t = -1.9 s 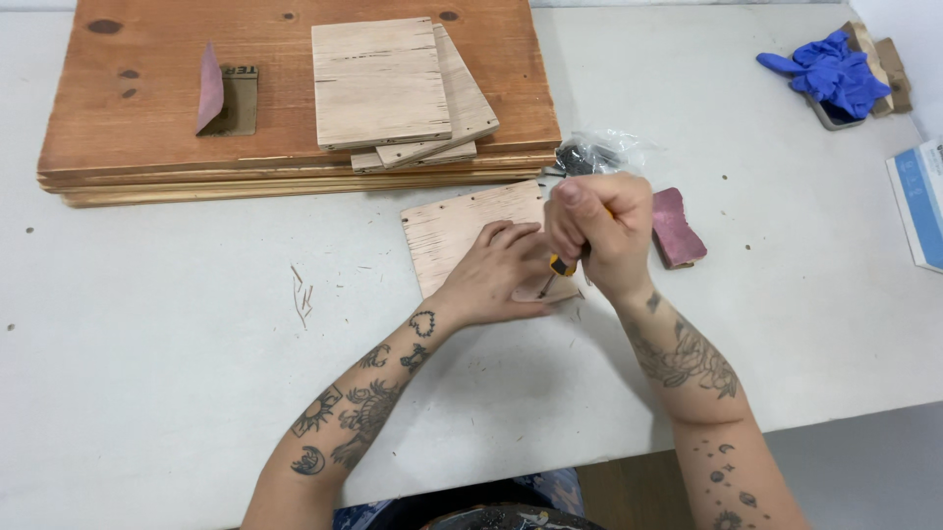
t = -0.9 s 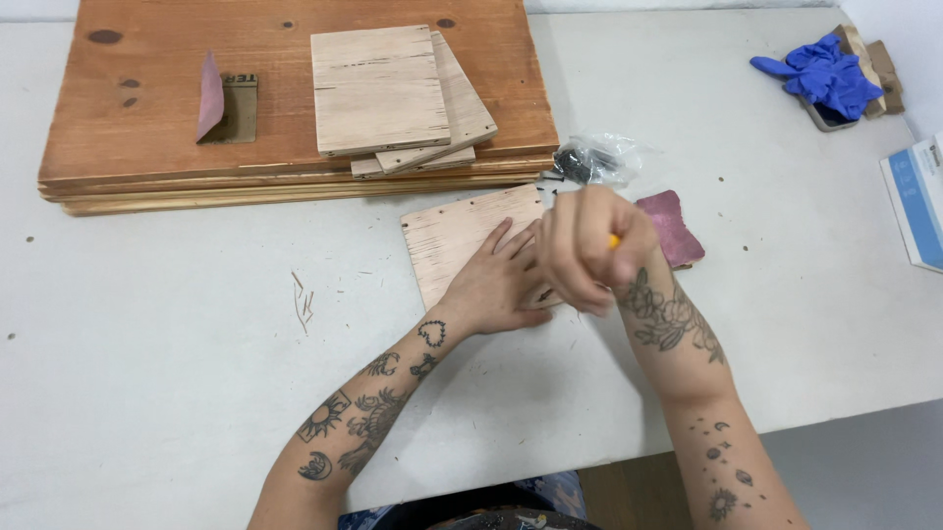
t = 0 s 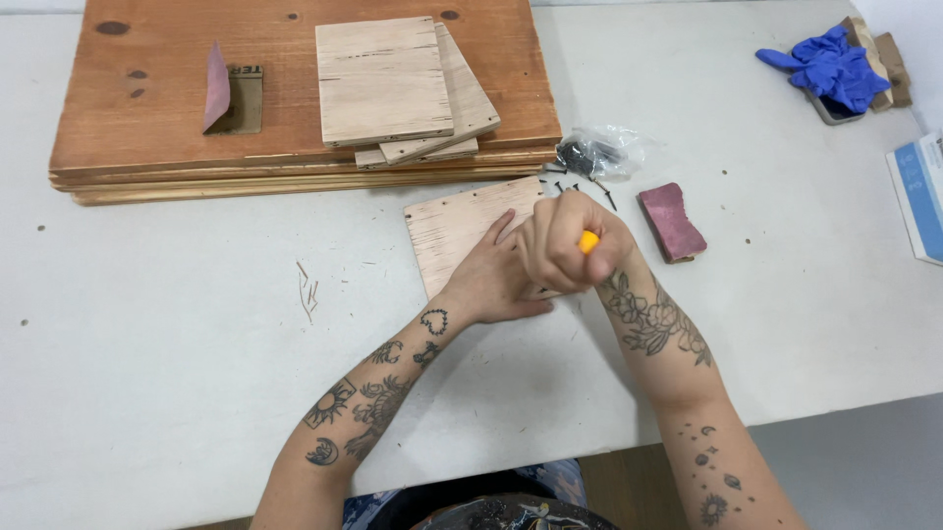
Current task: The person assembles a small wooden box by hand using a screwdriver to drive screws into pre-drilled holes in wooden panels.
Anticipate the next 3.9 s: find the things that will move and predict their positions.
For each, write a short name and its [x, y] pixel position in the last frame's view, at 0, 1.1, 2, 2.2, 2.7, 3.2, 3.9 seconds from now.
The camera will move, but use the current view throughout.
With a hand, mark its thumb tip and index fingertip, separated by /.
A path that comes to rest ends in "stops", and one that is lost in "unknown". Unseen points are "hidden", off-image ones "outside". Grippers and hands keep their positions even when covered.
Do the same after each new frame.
yellow and black screwdriver: [585, 244] [582, 255] [610, 258] [581, 269] [591, 277] [623, 270] [636, 283]
left hand: [555, 309]/[562, 260] [557, 311]/[562, 255] [556, 311]/[564, 257] [552, 310]/[565, 247] [555, 335]/[550, 255] [441, 258]/[407, 210] [438, 249]/[414, 202]
right hand: [599, 280]/[602, 279] [540, 264]/[558, 290] [609, 295]/[618, 294] [604, 232]/[616, 254] [625, 216]/[616, 253] [693, 206]/[676, 240] [549, 303]/[552, 296]

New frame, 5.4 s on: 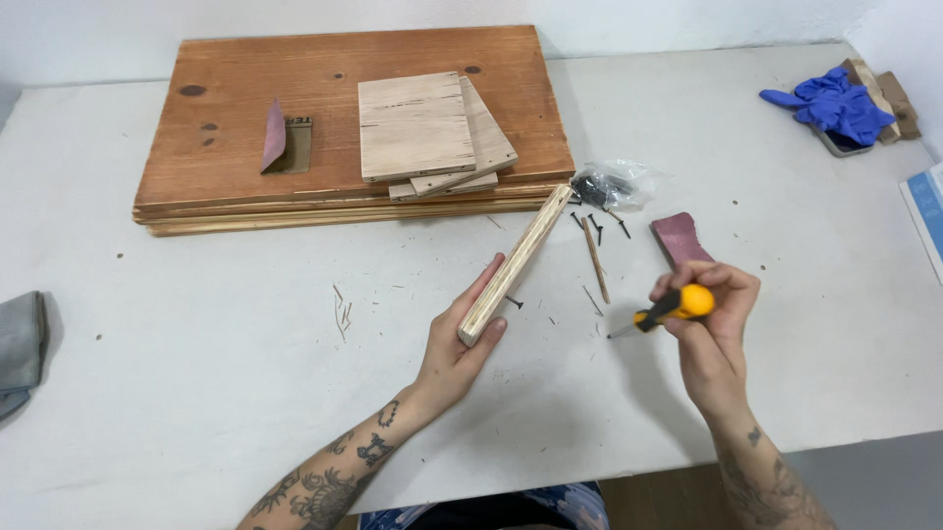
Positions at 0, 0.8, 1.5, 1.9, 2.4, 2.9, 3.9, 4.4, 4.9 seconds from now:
yellow and black screwdriver: [653, 317] [665, 379] [622, 369] [616, 357] [623, 364] [633, 355] [625, 362] [622, 354] [622, 355]
left hand: [503, 322]/[494, 262] [512, 325]/[504, 268] [503, 322]/[494, 267] [496, 323]/[486, 267] [498, 328]/[492, 270] [509, 337]/[498, 263] [500, 331]/[513, 240] [495, 331]/[507, 233] [544, 255]/[541, 199]
right hand: [667, 315]/[710, 282] [681, 415]/[689, 389] [638, 398]/[645, 380] [630, 377]/[642, 350] [647, 373]/[634, 388] [648, 368]/[662, 351] [644, 363]/[661, 381] [640, 373]/[649, 354] [637, 369]/[649, 359]

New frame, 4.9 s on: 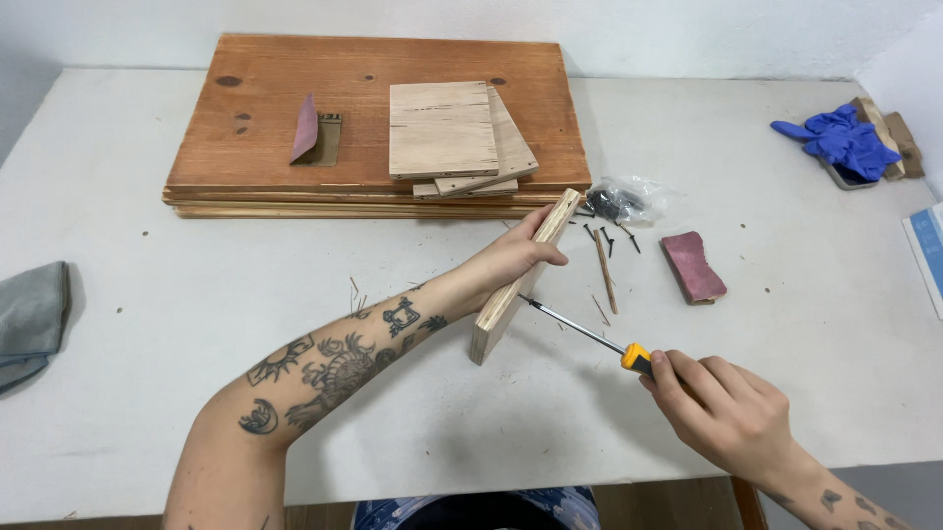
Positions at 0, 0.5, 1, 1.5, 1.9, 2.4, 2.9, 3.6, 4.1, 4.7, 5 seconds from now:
yellow and black screwdriver: [634, 358] [641, 364] [643, 360] [648, 359] [643, 358] [641, 357] [654, 362] [618, 393] [624, 393] [627, 369] [622, 362]
black screw: [526, 299] [535, 304] [538, 305] [539, 307] [535, 304] [538, 305] [545, 312] [524, 321] [527, 321] [523, 317] [518, 312]
left hand: [563, 258]/[561, 206] [557, 272]/[567, 200] [558, 272]/[564, 201] [559, 274]/[572, 201] [552, 269]/[564, 200] [555, 269]/[560, 199] [584, 273]/[567, 211] [507, 341]/[514, 269] [506, 344]/[515, 272] [501, 341]/[505, 270] [498, 337]/[499, 263]
right hand: [648, 373]/[660, 363] [656, 394]/[660, 366] [664, 368]/[663, 373] [665, 398]/[668, 370] [646, 377]/[672, 359] [656, 365]/[665, 381] [684, 371]/[646, 381] [635, 390]/[642, 433] [640, 390]/[637, 435] [642, 389]/[647, 374] [640, 383]/[632, 380]

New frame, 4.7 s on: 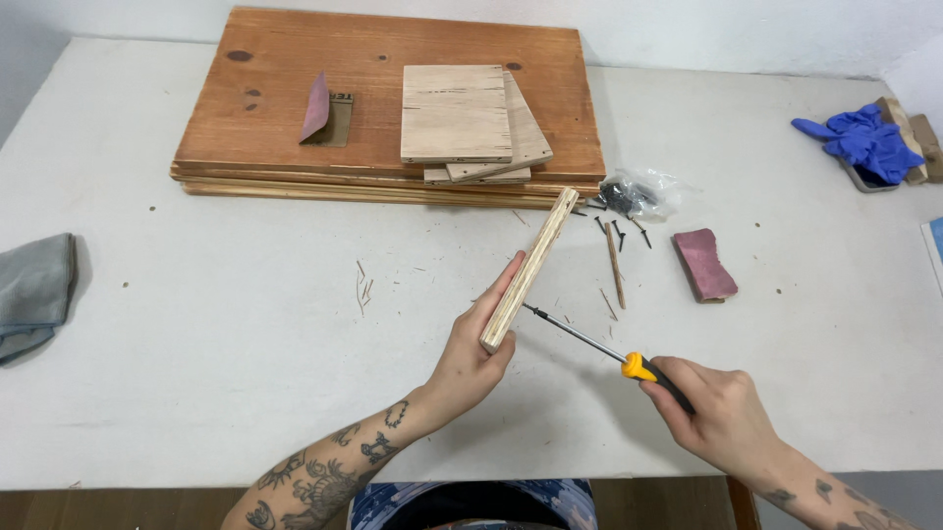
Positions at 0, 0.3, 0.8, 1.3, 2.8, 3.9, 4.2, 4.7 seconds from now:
right hand: [650, 387]/[656, 371] [648, 380]/[639, 376] [658, 373]/[628, 391] [642, 394]/[640, 359] [658, 393]/[652, 355] [671, 379]/[627, 376] [669, 372]/[646, 360] [709, 381]/[640, 363]

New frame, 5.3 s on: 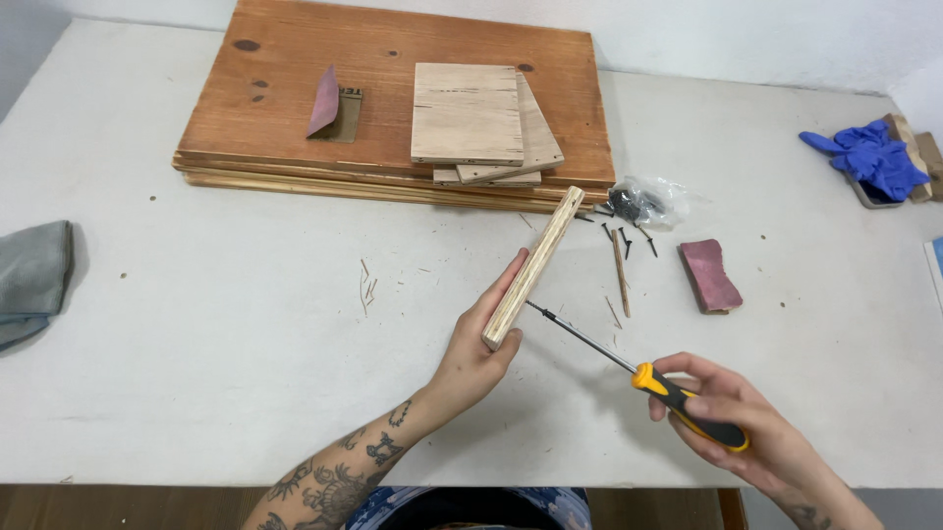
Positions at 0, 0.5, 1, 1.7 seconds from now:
right hand: [686, 404]/[653, 377] [680, 393]/[667, 383] [663, 406]/[663, 370] [683, 391]/[644, 363]

